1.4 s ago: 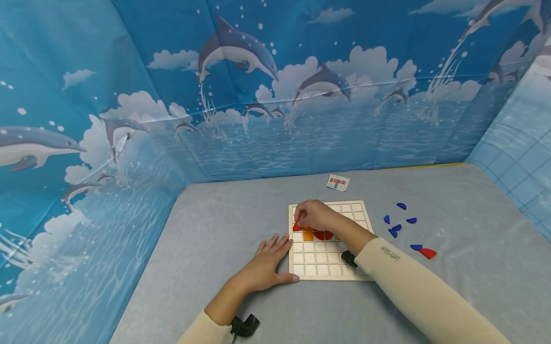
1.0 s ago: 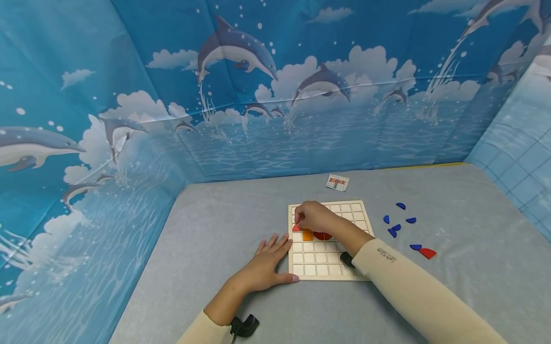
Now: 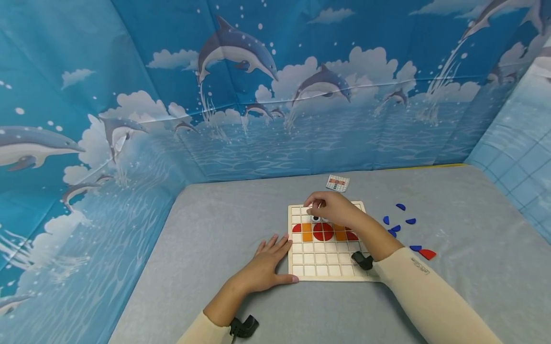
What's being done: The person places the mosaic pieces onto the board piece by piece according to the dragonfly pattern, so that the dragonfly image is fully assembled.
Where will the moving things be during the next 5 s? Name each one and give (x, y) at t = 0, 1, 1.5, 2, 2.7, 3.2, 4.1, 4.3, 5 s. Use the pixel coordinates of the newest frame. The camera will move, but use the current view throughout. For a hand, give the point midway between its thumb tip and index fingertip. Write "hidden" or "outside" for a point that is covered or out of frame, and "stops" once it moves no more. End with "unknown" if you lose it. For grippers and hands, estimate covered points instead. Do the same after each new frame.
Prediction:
red quarter-circle piece: (428, 254) (428, 254) (428, 254) (428, 254) (427, 252) (429, 253) (417, 245) (406, 240) (355, 228)
right hand: (315, 210) (369, 206) (401, 221) (416, 238) (428, 253) (434, 254) (420, 249) (410, 244) (363, 229)

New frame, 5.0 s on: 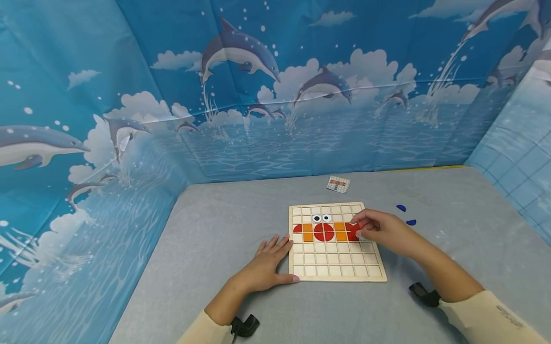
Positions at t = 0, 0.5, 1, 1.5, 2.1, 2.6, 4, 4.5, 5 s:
red quarter-circle piece: (356, 228) (326, 228) (301, 231) (297, 234) stops
right hand: (364, 229) (333, 229) (312, 230) (308, 231) (308, 236) (308, 236) (326, 201) (361, 199) (381, 211)

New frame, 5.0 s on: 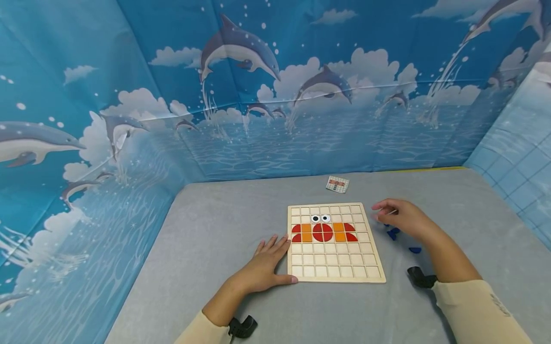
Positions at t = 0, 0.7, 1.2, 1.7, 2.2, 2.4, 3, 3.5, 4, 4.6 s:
blue semicircle piece: hidden (385, 221) (385, 221) (377, 217) (346, 226) (335, 234) (323, 248) stops
right hand: (381, 212) (392, 220) (394, 222) (384, 219) (354, 228) (344, 236) (331, 251) stops

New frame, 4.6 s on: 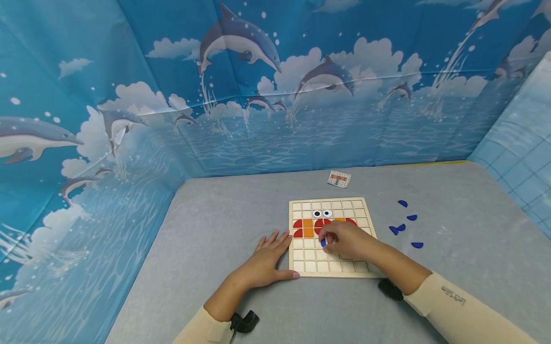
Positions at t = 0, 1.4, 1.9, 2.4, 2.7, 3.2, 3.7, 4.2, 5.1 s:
blue semicircle piece: (393, 230) (393, 230) (393, 228) (392, 228) (392, 229) (391, 225) (374, 226) (348, 238) (330, 243)
right hand: (331, 245) (394, 222) (401, 229) (402, 231) (403, 231) (401, 227) (380, 223) (357, 237) (341, 239)

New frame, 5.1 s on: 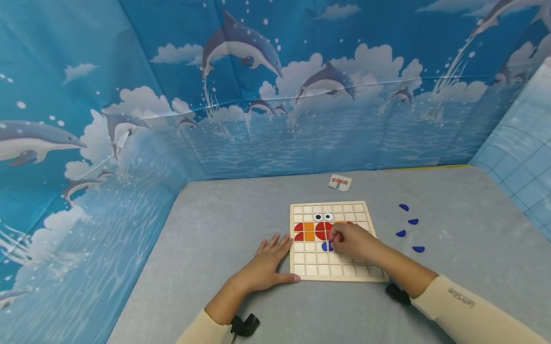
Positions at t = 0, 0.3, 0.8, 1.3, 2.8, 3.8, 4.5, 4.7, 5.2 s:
blue semicircle piece: (401, 233) (401, 233) (401, 233) (401, 233) (400, 234) (400, 236) (395, 229) (382, 232) (346, 250)
right hand: (342, 243) (340, 245) (341, 246) (353, 235) (408, 231) (408, 238) (398, 230) (386, 234) (355, 249)

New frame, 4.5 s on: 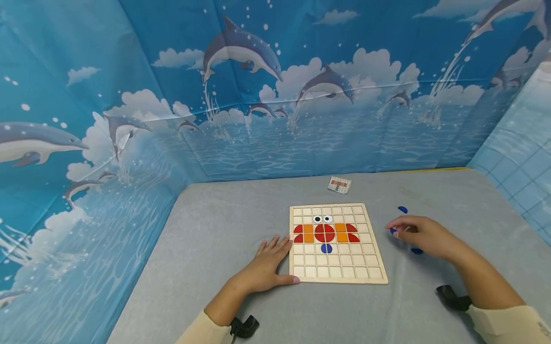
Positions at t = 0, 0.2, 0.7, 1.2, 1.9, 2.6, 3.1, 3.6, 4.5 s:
blue semicircle piece: (393, 230) (380, 233) (345, 251) (326, 257) stops
right hand: (397, 232) (385, 236) (354, 250) (335, 256) (332, 258) (332, 259) (341, 244) (374, 240) (424, 246)

